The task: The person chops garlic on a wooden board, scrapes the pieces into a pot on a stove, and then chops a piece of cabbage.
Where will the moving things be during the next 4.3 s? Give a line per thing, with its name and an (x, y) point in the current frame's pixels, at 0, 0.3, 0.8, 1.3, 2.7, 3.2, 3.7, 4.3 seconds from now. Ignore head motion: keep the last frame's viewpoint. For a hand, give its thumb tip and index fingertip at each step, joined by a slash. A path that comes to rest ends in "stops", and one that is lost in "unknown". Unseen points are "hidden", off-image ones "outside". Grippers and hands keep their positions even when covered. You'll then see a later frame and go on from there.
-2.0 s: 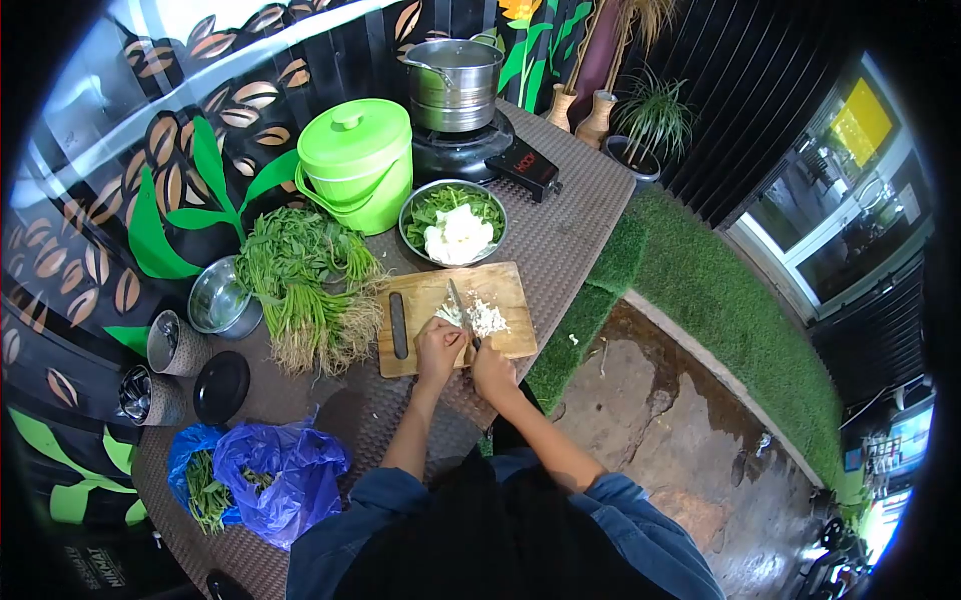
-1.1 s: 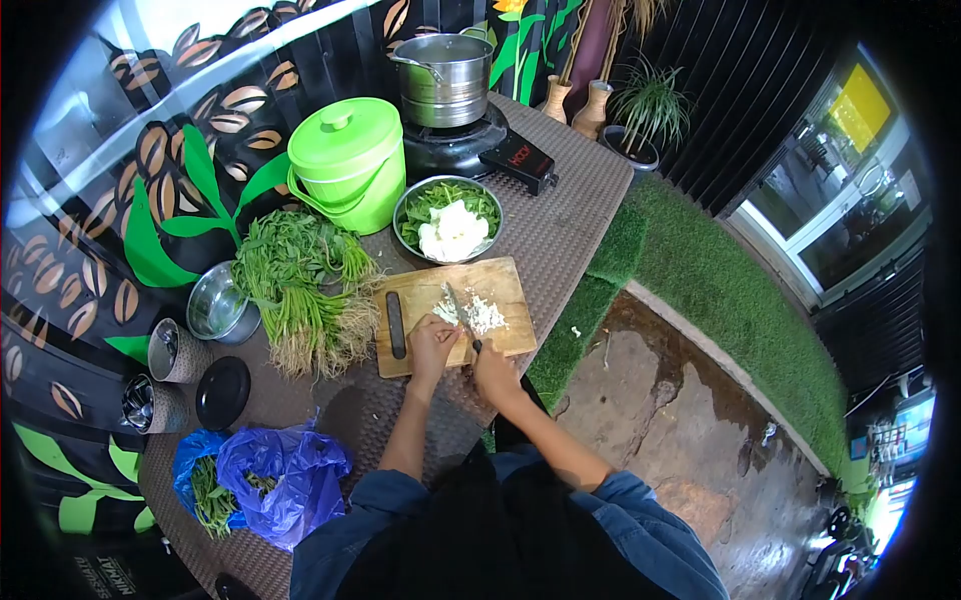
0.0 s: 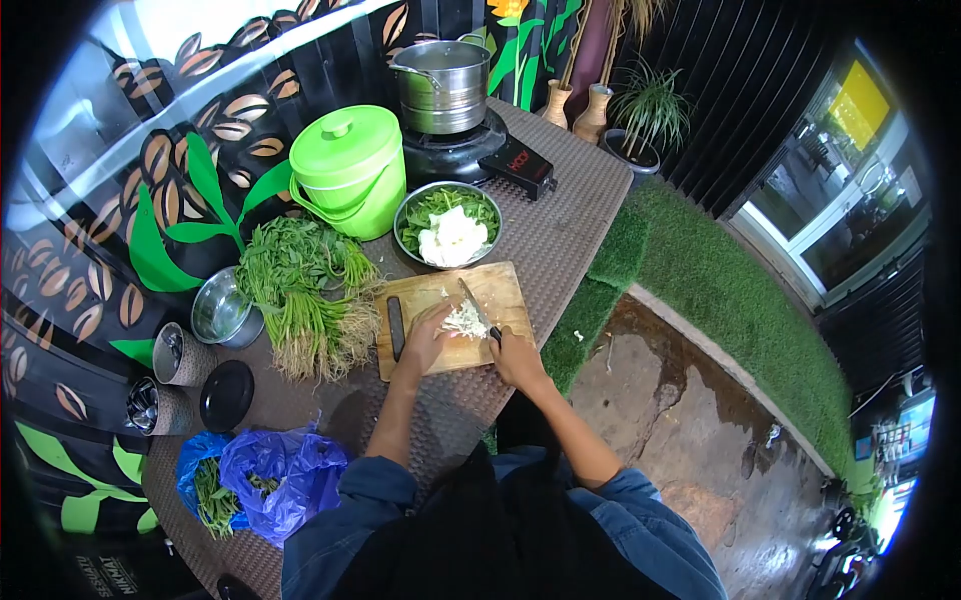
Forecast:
kitchen knife with black handle: (480, 310) (477, 314) (475, 318) (471, 319) (466, 314) (463, 319) (459, 317) (467, 317)
left hand: (453, 324)/(452, 302) (455, 329)/(453, 316) (458, 328)/(458, 321) (456, 329)/(456, 321) (457, 329)/(457, 322) (456, 329)/(456, 323) (454, 329)/(444, 317) (456, 326)/(450, 317)
right hand: (490, 337)/(505, 335) (484, 341)/(497, 341) (482, 343)/(493, 340) (475, 351)/(488, 346) (472, 341)/(484, 334) (465, 347)/(480, 342) (462, 345)/(477, 341) (476, 342)/(490, 338)

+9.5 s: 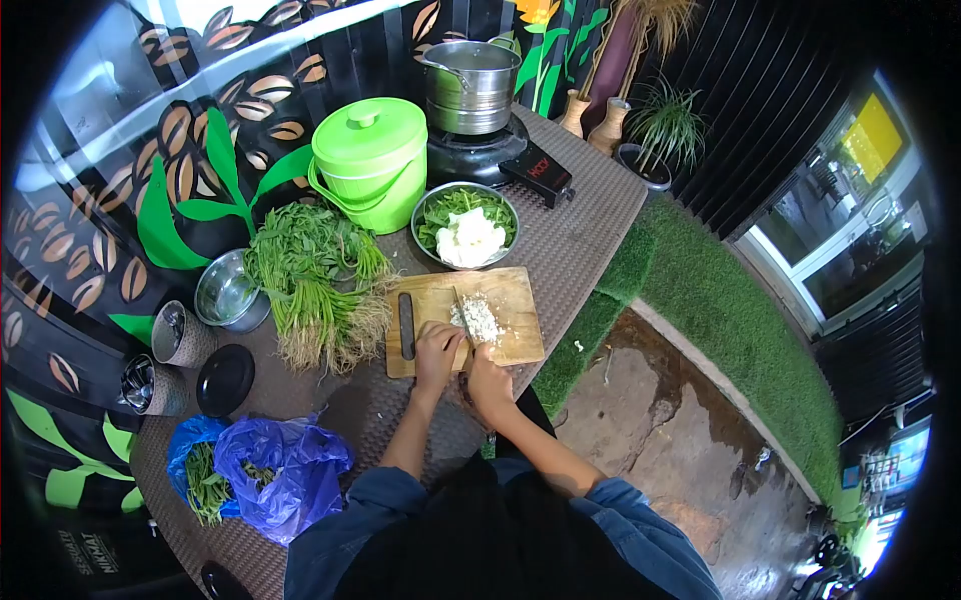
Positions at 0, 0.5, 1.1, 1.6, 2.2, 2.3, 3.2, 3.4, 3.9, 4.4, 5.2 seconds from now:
kitchen knife with black handle: (466, 322) (464, 321) (467, 317) (467, 322) (458, 321) (461, 319) (457, 325) (455, 320) (456, 321) (460, 322) (483, 313)
left hand: (461, 330)/(459, 325) (460, 332)/(458, 325) (454, 331)/(456, 323) (453, 330)/(454, 325) (453, 329)/(445, 320) (455, 330)/(442, 320) (450, 330)/(440, 316) (451, 333)/(440, 317) (452, 332)/(442, 324) (453, 332)/(442, 331) (458, 320)/(463, 315)
right hand: (472, 355)/(486, 351) (468, 353)/(481, 350) (477, 343)/(487, 336) (473, 348)/(484, 342) (466, 353)/(479, 347) (469, 350)/(481, 344) (464, 352)/(476, 346) (460, 349)/(473, 344) (461, 349)/(474, 346) (471, 350)/(484, 345) (491, 339)/(504, 335)

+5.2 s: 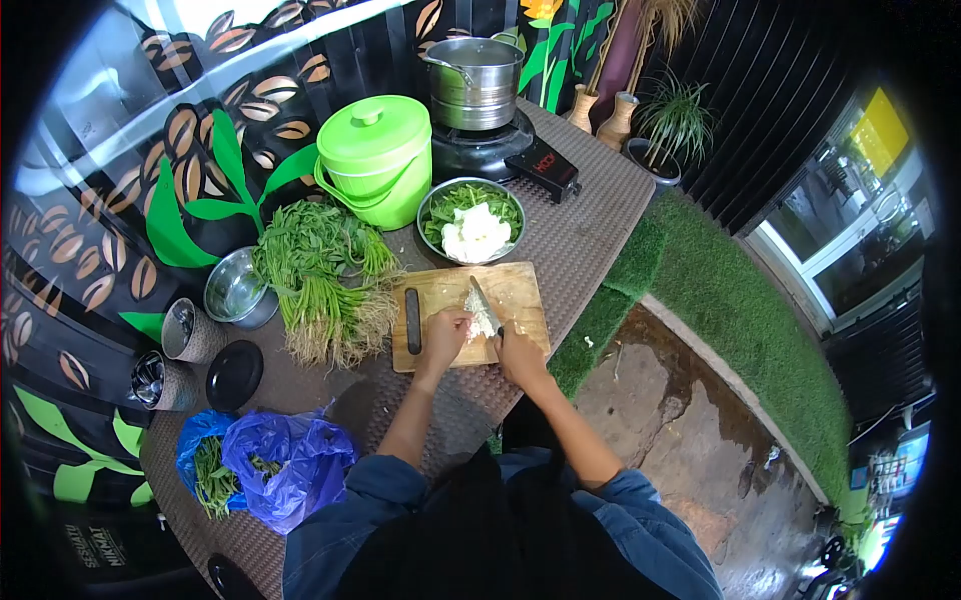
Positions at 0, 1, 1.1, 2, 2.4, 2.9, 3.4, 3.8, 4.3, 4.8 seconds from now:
left hand: (464, 315)/(468, 310) (468, 305)/(463, 301) (471, 310)/(468, 305) (471, 311)/(470, 308) (467, 316)/(464, 307) (475, 335)/(471, 321) (472, 330)/(470, 322) (469, 330)/(470, 323) stops

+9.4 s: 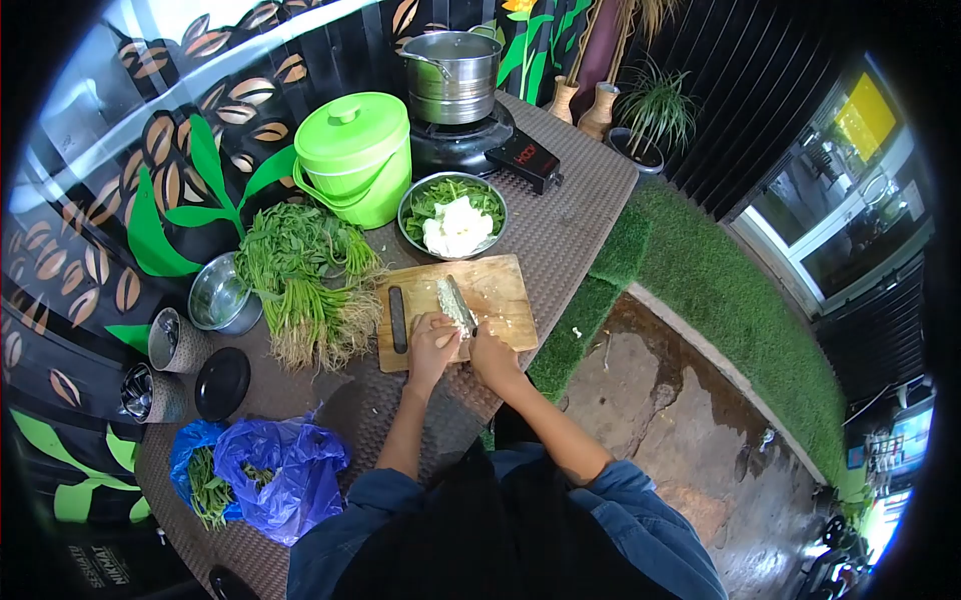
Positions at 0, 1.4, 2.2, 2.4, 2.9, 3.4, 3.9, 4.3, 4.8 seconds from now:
kitchen knife with black handle: (464, 309) (486, 297) (487, 302) (496, 298) (470, 307) (466, 312) (462, 311) stops
left hand: (457, 329)/(455, 324) (453, 317)/(450, 313) (421, 305)/(417, 288) (431, 304)/(434, 291) (451, 318)/(450, 311) (454, 318)/(451, 309) (453, 322)/(448, 316) stops
right hand: (472, 342)/(484, 333) (506, 311)/(514, 314) (512, 305)/(516, 297) (520, 313)/(527, 311) (483, 334)/(491, 330) (474, 340)/(484, 334) (473, 344)/(482, 338) (476, 340)/(483, 337) (466, 340)/(478, 335)

